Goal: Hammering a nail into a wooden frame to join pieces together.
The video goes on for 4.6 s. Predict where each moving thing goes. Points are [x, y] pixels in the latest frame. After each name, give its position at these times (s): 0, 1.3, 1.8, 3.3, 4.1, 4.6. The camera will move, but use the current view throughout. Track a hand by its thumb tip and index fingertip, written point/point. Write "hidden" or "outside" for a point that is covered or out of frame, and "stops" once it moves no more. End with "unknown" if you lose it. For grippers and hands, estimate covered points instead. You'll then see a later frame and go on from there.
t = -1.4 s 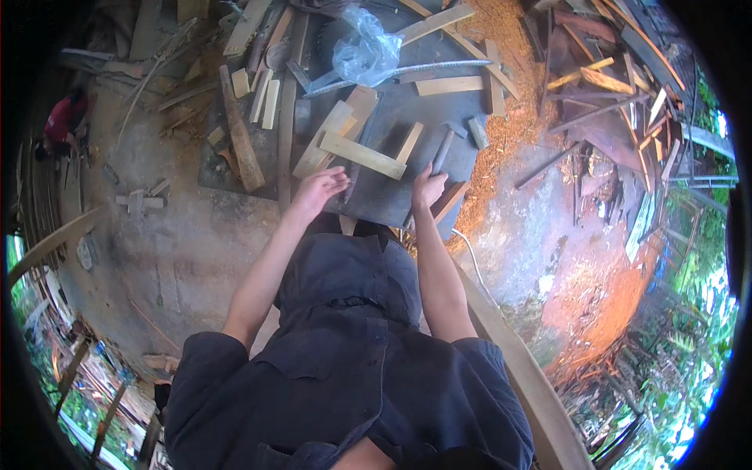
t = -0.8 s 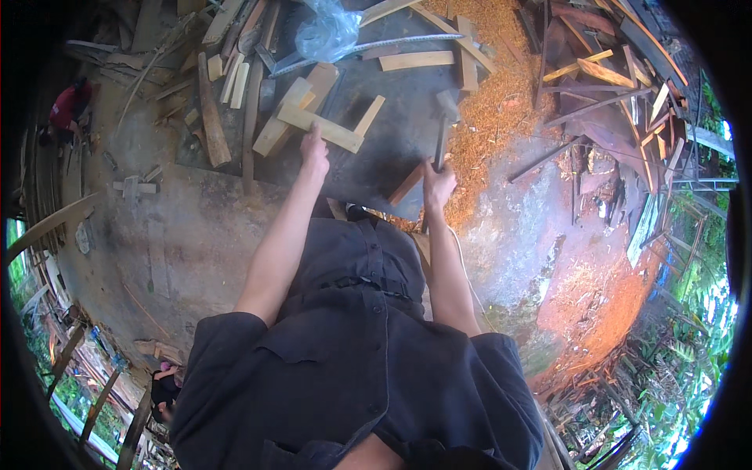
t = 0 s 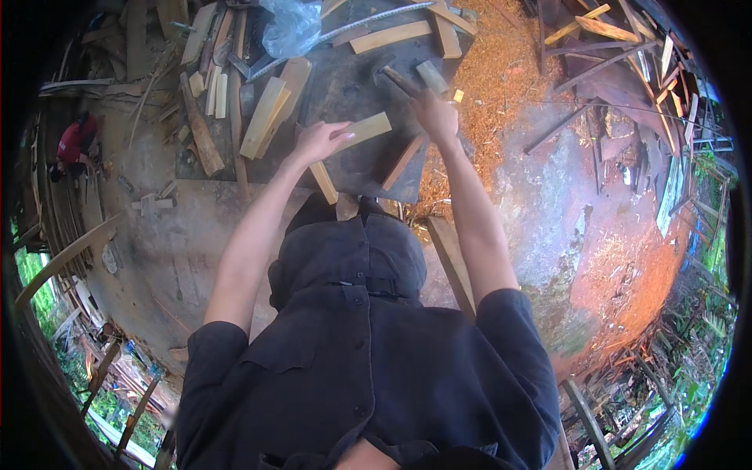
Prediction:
pale L-shaped wooden frame: [348, 135] [371, 137] stops
left hand: [354, 135]/[350, 123] [366, 150]/[376, 124] [353, 134]/[331, 108] [336, 149]/[324, 138] [325, 153]/[317, 136] [320, 151]/[311, 138]
right hand: [413, 100]/[427, 96] [396, 170]/[418, 148] [396, 154]/[424, 134] [404, 161]/[420, 141] [400, 167]/[418, 143] [397, 166]/[417, 148]

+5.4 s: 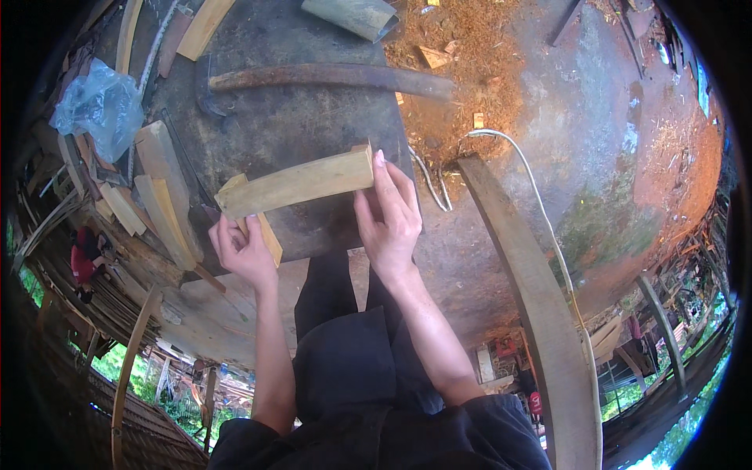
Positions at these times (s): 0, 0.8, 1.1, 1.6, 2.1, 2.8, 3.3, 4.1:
claw hammer with wooden handle: [317, 74] [317, 74] [317, 74] [317, 74] [317, 74] [317, 74] [317, 74] [289, 42]
small metal nail: hidden hidden hidden hidden [368, 211] [360, 167] [361, 164] [368, 156]
left hand: [248, 215]/[227, 204] [248, 215]/[227, 204] [237, 236]/[208, 223] [337, 254]/[284, 200] [365, 221]/[360, 211] [352, 175]/[350, 166] [353, 171]/[353, 165] [369, 165]/[364, 163]
right hand: [362, 193]/[379, 155] [362, 191]/[380, 152] [368, 205]/[396, 166] [351, 272]/[349, 257] [371, 221]/[372, 213] [408, 196]/[408, 185] [429, 146]/[434, 135] [350, 112]/[381, 90]

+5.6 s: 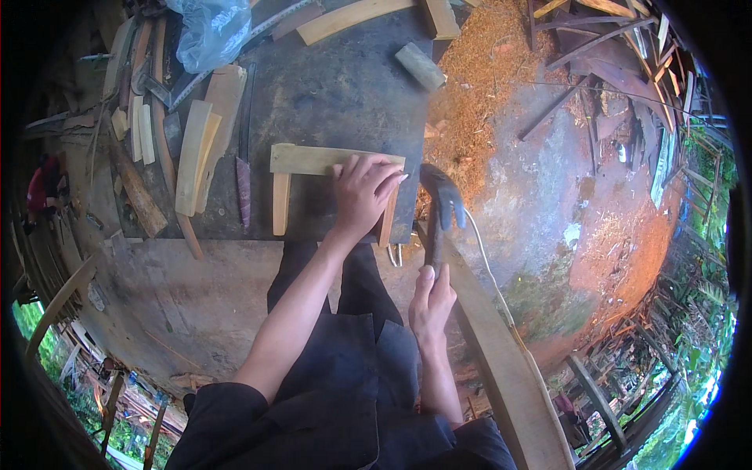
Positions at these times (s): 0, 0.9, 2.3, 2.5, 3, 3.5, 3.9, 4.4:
claw hammer with wooden handle: [435, 237] [421, 233] [431, 246] [422, 228] [425, 236] [445, 249] [446, 246] [450, 264]
left hand: [402, 178]/[397, 171] [399, 176]/[396, 173] [375, 172]/[363, 148] stops
right hand: [426, 266]/[426, 272] [416, 262]/[418, 266] [415, 268]/[414, 273] [411, 260]/[414, 266] [408, 263]/[415, 262] [424, 271]/[420, 271] [426, 267]/[424, 268] [427, 278]/[428, 278]

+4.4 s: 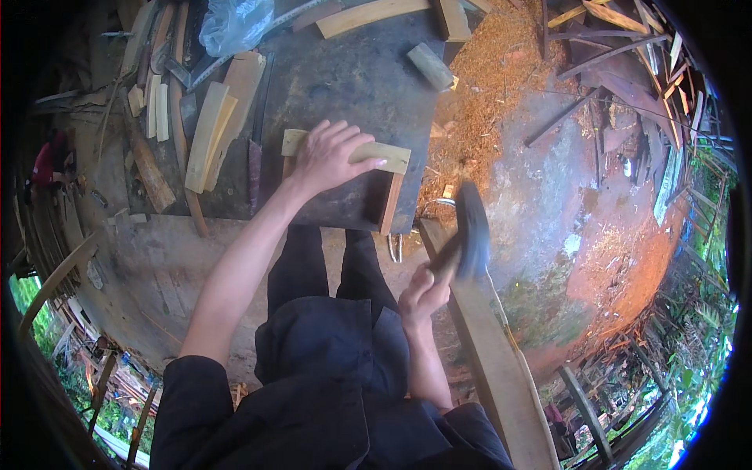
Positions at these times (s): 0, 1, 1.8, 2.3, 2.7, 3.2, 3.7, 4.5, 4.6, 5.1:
claw hammer with wooden handle: [448, 256] [425, 233] [428, 236] [419, 214] [415, 213] [427, 220] [445, 243] [457, 235] [467, 243] [464, 253]
pale L-shaped wooden frame: [345, 150] [350, 150] [350, 148] [346, 149] [347, 149] [343, 149] [347, 149] [341, 151] [340, 150] [342, 128]
reddish-brown wood block: [390, 199] [390, 199] [390, 199] [390, 199] [390, 199] [390, 199] [390, 199] [390, 199] [395, 196] [388, 178]
left hand: [382, 163]/[369, 140] [383, 160]/[371, 139] [383, 160]/[370, 139] [380, 160]/[367, 140] [380, 161]/[368, 140] [379, 160]/[366, 140] [381, 160]/[368, 141] [381, 149]/[362, 140] [376, 143]/[359, 137] [365, 135]/[365, 102]
right hand: [425, 267]/[426, 268] [412, 255]/[418, 259] [412, 253]/[417, 256] [409, 244]/[415, 250] [408, 243]/[415, 251] [410, 249]/[415, 255] [419, 256]/[423, 255] [445, 249]/[440, 259] [454, 254]/[446, 261] [454, 266]/[451, 273]

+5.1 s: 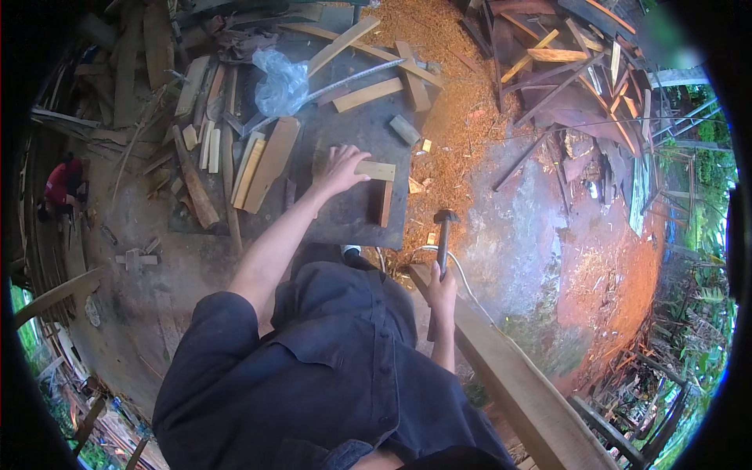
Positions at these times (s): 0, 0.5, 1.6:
claw hammer with wooden handle: [443, 255] [421, 218] [410, 200]
left hand: [368, 178]/[367, 156] [332, 193]/[318, 177] [328, 194]/[311, 178]
right hand: [436, 263]/[436, 274] [387, 221]/[410, 223] [394, 204]/[402, 208]

